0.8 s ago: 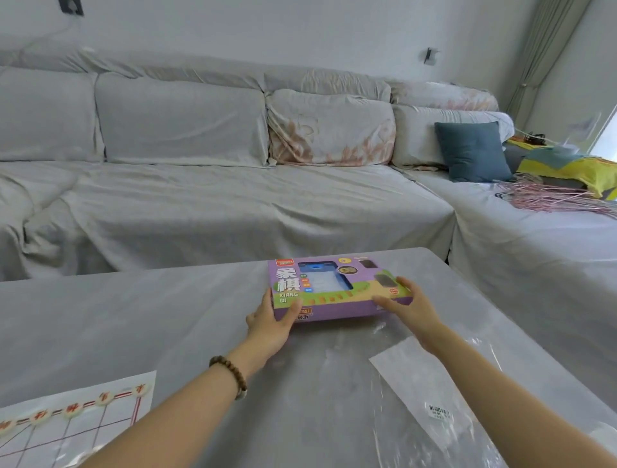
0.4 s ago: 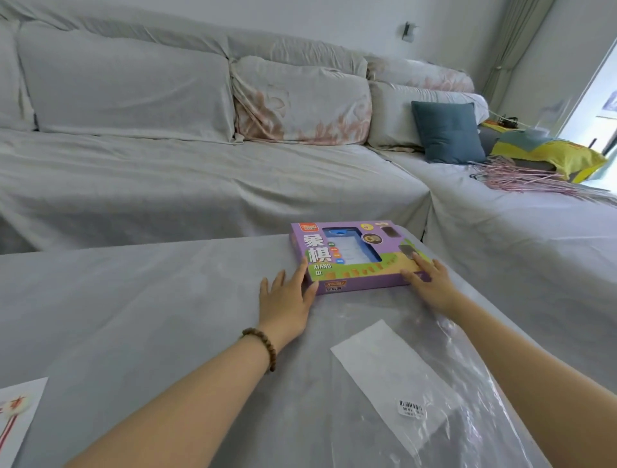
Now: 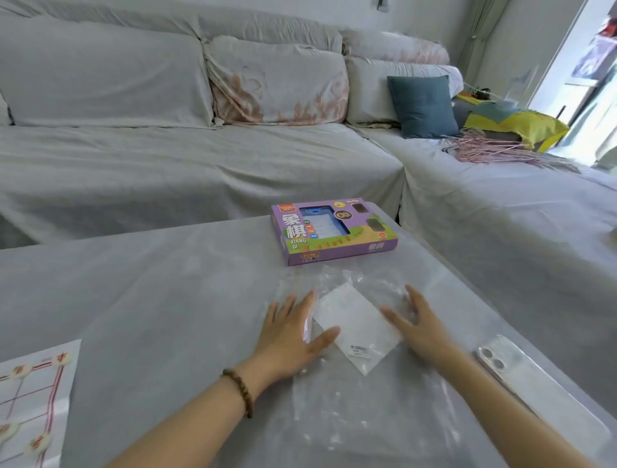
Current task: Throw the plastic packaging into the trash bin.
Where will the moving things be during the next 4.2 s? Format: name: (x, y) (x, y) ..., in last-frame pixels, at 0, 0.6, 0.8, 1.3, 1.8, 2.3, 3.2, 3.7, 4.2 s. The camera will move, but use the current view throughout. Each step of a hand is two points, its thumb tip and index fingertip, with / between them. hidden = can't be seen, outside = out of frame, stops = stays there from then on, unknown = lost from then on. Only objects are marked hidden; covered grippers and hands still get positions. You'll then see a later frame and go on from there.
clear plastic packaging: (362, 347) (314, 440) (257, 417) outside hidden hidden hidden hidden hidden
left hand: (336, 327)/(313, 286) (280, 426)/(275, 375) (180, 455)/(200, 397) outside unknown
right hand: (380, 308)/(405, 285) (329, 409)/(339, 395) (231, 432)/(235, 412) unknown

